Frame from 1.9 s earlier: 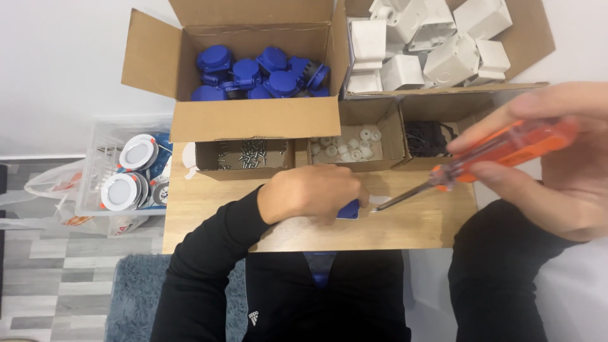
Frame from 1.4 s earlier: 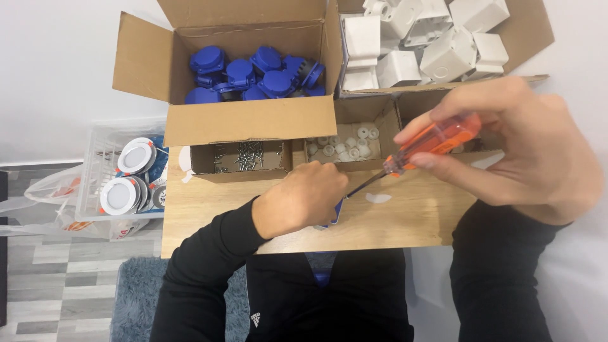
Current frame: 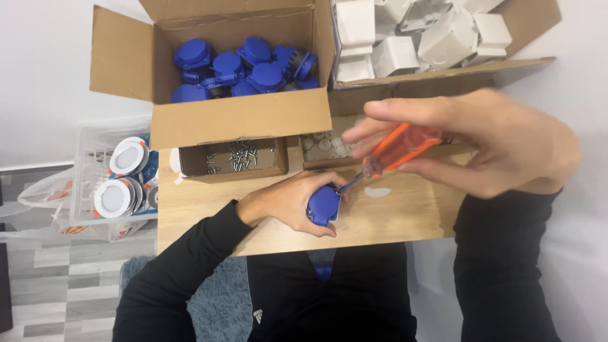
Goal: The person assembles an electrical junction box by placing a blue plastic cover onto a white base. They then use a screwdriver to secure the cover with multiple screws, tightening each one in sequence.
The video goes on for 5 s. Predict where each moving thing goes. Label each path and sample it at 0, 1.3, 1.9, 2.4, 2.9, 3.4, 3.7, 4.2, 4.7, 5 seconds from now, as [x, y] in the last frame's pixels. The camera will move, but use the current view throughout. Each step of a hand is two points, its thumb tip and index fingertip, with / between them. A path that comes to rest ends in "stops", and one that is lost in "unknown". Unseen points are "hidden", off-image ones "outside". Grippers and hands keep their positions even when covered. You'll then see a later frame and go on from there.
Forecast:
orange-handled screwdriver: [377, 165] [364, 165] [367, 172] [364, 180] [361, 178] [361, 185] [363, 182] [363, 180] [366, 186] [365, 186]
right hand: [405, 162]/[369, 109] [351, 193]/[367, 128] [370, 184]/[360, 144] [401, 184]/[347, 157] [337, 195]/[355, 151] [389, 189]/[358, 168] [342, 204]/[350, 156] [369, 192]/[352, 160] [398, 201]/[352, 164] [363, 190]/[356, 176]

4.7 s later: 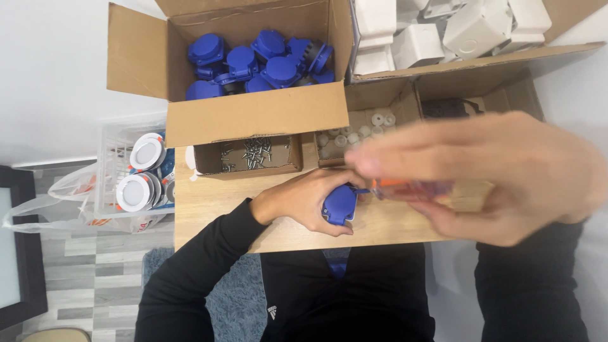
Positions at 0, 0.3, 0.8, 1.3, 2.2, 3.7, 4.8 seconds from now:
orange-handled screwdriver: [382, 189] [380, 190] [375, 176] [382, 170] [265, 152] [566, 34] [591, 27]
white junction box with blue cover: [339, 204] [339, 205] [340, 205] [338, 206] [343, 209] [331, 225] [331, 225]
small metal screw: hidden hidden hidden hidden hidden [290, 65] [262, 61]
right hand: [416, 204]/[366, 166] [378, 193]/[370, 179] [386, 191]/[359, 143] [377, 187]/[383, 132] [281, 159]/[296, 142] outside outside

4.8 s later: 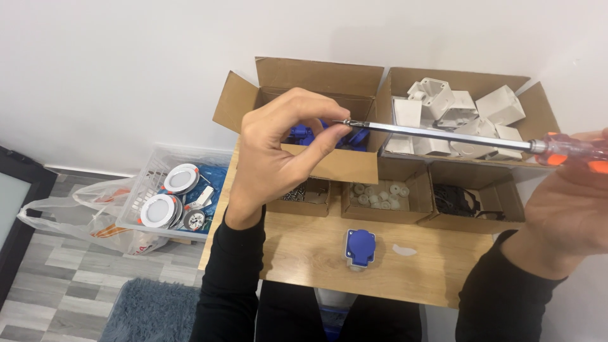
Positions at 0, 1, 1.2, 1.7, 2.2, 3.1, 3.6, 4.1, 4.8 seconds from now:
orange-handled screwdriver: [543, 147] [546, 161] [500, 206] [443, 215] [427, 207] [424, 209] [419, 210] stops
white junction box with blue cover: [360, 248] [360, 248] [360, 248] [366, 256] [372, 252] stops
small metal screw: [347, 122] [359, 193] [395, 248] hidden hidden hidden hidden hidden hidden
left hand: [347, 125]/[344, 121] [378, 209]/[390, 186] [376, 264]/[404, 226] [349, 246]/[361, 248] [359, 270]/[359, 244] stops
right hand: outside [579, 157]/[555, 142] [550, 181]/[503, 166] [453, 211]/[446, 194] [441, 209]/[429, 193] [440, 214]/[424, 182] [410, 214]/[428, 181] [445, 213]/[423, 169] [442, 208]/[422, 171]

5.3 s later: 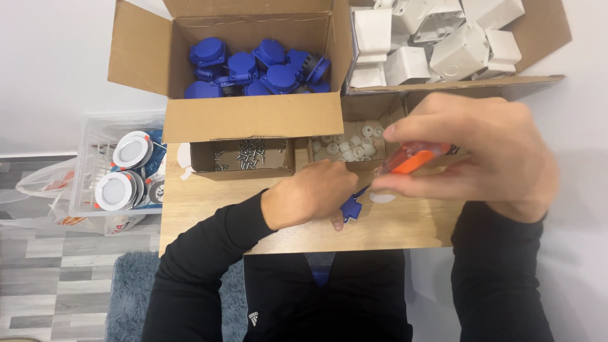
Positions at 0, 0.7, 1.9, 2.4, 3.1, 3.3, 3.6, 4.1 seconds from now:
orange-handled screwdriver: [388, 170] [383, 179] [383, 180] [386, 180] [388, 178] [388, 182] stops
right hand: [375, 189]/[393, 145] [395, 191]/[390, 149] [363, 215]/[382, 152] [396, 193]/[380, 154] [409, 184]/[388, 136] [384, 192]/[383, 153] [367, 218]/[388, 149] [415, 191]/[392, 149]

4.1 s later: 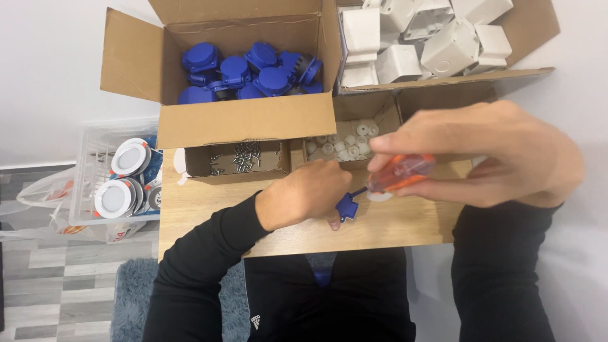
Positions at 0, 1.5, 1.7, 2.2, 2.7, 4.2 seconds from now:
orange-handled screwdriver: [380, 181] [385, 184] [437, 187] [562, 125] [434, 133] [442, 153]
white junction box with blue cover: [345, 206] [346, 205] [346, 206] [369, 191] [364, 142] [359, 134]
left hand: [335, 230]/[328, 198] [333, 229]/[328, 195] [334, 223]/[327, 199] [342, 224]/[372, 160] [311, 151]/[355, 129] [350, 189]/[352, 68]
right hand: [404, 188]/[378, 147] [395, 197]/[380, 173] [453, 186]/[447, 119] outside [398, 162]/[365, 93] [380, 156]/[409, 96]

